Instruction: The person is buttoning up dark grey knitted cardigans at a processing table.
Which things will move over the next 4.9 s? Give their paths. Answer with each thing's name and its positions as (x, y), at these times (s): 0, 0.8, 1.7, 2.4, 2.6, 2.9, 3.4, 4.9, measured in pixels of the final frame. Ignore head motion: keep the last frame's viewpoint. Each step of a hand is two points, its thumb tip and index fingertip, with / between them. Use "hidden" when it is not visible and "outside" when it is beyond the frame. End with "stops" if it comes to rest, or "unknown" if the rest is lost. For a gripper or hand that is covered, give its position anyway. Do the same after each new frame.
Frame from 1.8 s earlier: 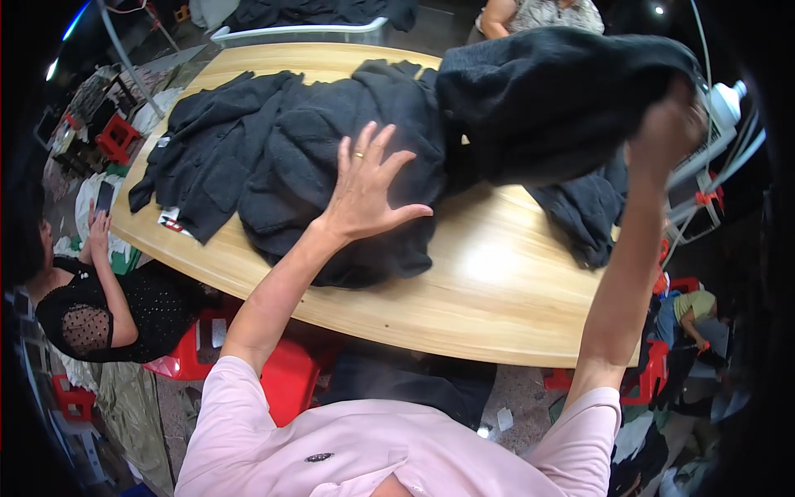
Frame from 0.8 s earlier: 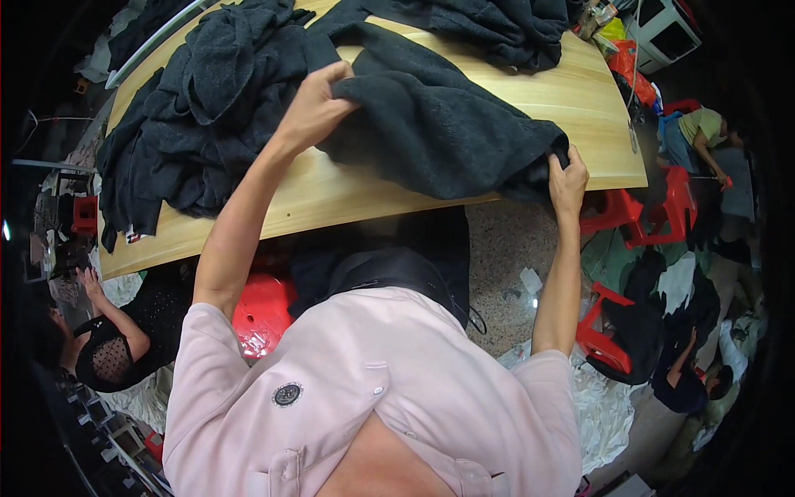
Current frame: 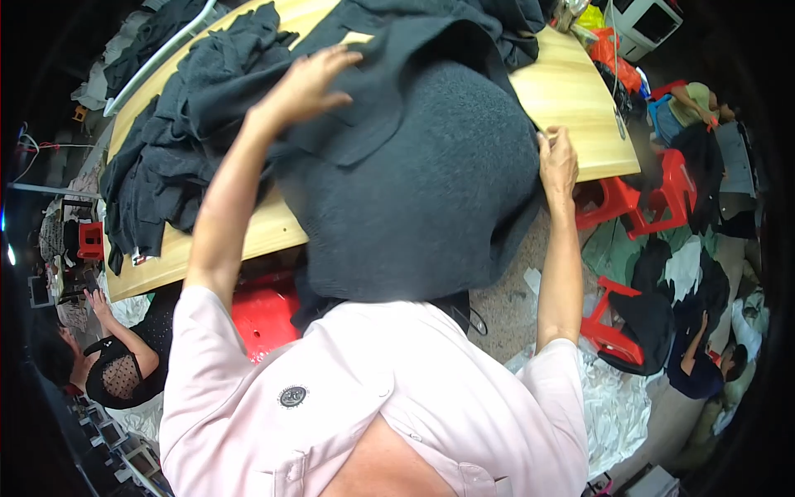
dark grey knitted cardigan: (416, 168) (423, 163) (419, 164) (407, 141) (400, 146) (402, 147) (399, 142) (417, 144)
left hand: (342, 94)/(357, 55) (289, 140)/(293, 131) (477, 287)/(486, 215) (445, 163)/(437, 151) (505, 227)/(490, 197) (441, 260)/(420, 251) (340, 169)/(323, 160) (319, 165)/(313, 150)
right hand: (543, 135)/(551, 133) (502, 247)/(498, 257) (506, 245)/(498, 243) (517, 189)/(525, 170) (512, 173)/(521, 160) (584, 158)/(589, 153) (508, 134)/(514, 112) (502, 89)/(492, 72)

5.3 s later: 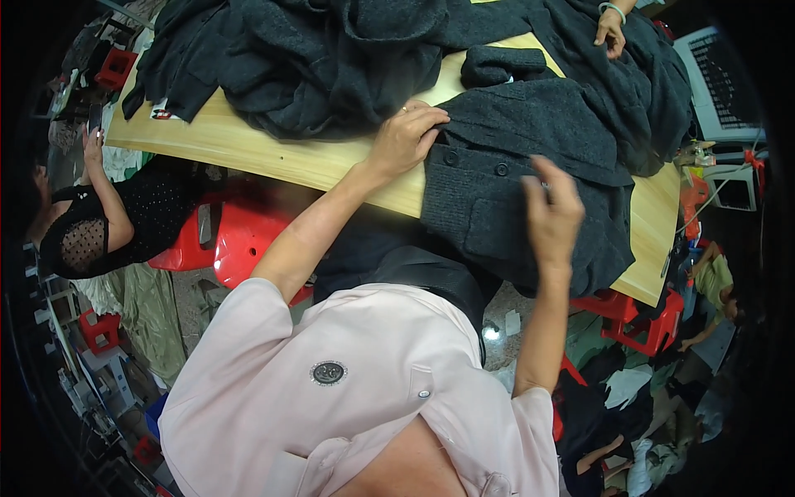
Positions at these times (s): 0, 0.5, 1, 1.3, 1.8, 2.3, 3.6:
dark grey knitted cardigan: (524, 174) (535, 173) (541, 176) (539, 174) (537, 176) stops
left hand: (436, 132)/(444, 120) (436, 122)/(442, 114) (455, 153)/(465, 148) (450, 163)/(456, 158) (454, 176)/(462, 165) (449, 178)/(454, 166) (446, 181)/(453, 170)
right hand: (530, 185)/(538, 165) (448, 165)/(454, 149) (464, 185)/(466, 176) (456, 180)/(460, 173) (459, 175)/(465, 178) stops

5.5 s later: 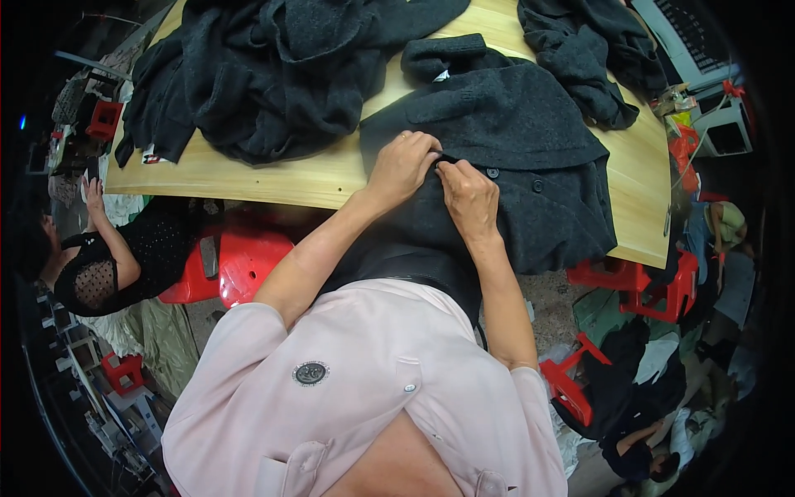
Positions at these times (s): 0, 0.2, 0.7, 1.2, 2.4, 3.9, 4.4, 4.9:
left hand: (435, 155)/(433, 151) (435, 159)/(433, 152) (437, 162)/(435, 153) (436, 175)/(436, 163) (452, 174)/(457, 160) (478, 179)/(479, 167) (474, 170)/(478, 164) (478, 187)/(489, 174)
right hand: (445, 175)/(444, 171) (450, 172)/(449, 164) (450, 173)/(447, 165) (451, 172)/(453, 176) (489, 181)/(493, 171) (492, 180)/(493, 179) (492, 174)/(493, 168) (527, 195)/(531, 194)

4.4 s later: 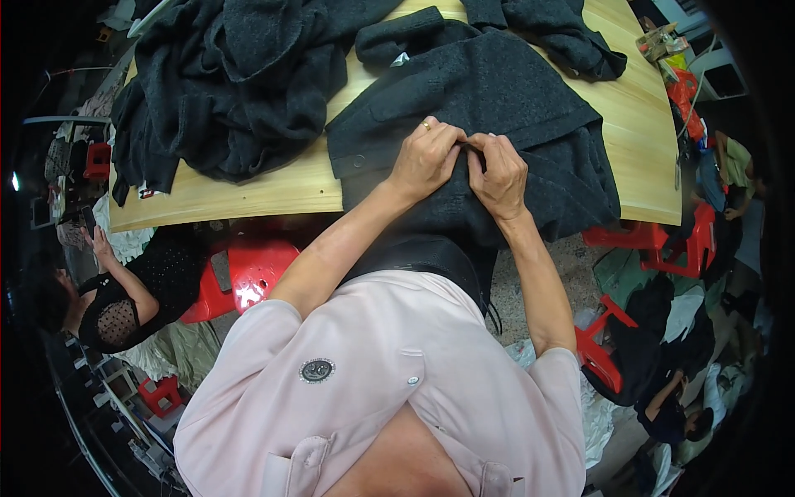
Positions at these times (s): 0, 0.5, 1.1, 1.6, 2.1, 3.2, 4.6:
left hand: (457, 147)/(459, 141) (463, 165)/(472, 150) (513, 145)/(514, 141) (516, 146)/(513, 139) (520, 147)/(514, 141) (517, 159)/(518, 149) (513, 166)/(517, 159)
right hand: (477, 149)/(476, 143) (518, 166)/(522, 163) (521, 166)/(524, 160) (528, 164)/(528, 160) (528, 165)/(529, 160) (529, 163)/(530, 165) (533, 164)/(535, 157)

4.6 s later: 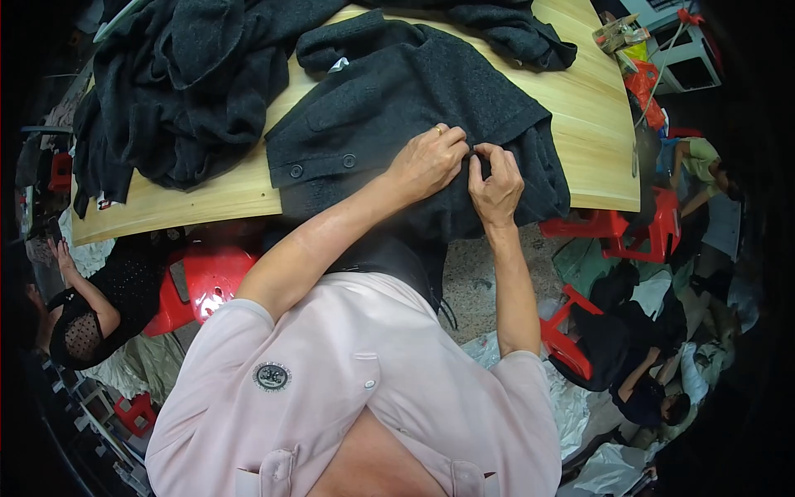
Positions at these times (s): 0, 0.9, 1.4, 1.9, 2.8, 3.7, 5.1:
dark grey knitted cardigan: (422, 127) (346, 160) (125, 332) (54, 188) (81, 161) stops
dark grey knitted cardigan: hidden hidden hidden hidden (187, 26) (270, 80) (381, 109)
left hand: (456, 160)/(460, 152) (417, 250)/(364, 153) (126, 315)/(103, 269) unknown
right hand: (477, 157)/(479, 150) (423, 204)/(441, 170) (141, 384)/(82, 318) (218, 95)/(216, 46) outside (339, 136)/(381, 83) (429, 122)/(426, 109)

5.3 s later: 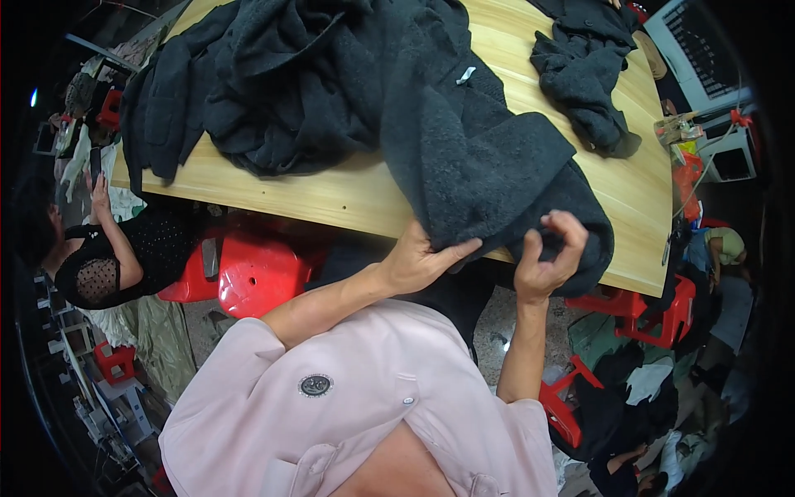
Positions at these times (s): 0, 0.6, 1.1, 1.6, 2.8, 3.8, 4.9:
dark grey knitted cardigan: (484, 162) (419, 118) (497, 196) (498, 193) (493, 191) (504, 185) (499, 199)
right hand: (522, 229)/(547, 215) (524, 229)/(530, 194) (585, 250)/(590, 251) (557, 270)/(554, 258) (626, 245)/(627, 245) (627, 214)/(628, 192) (631, 207)/(637, 194)

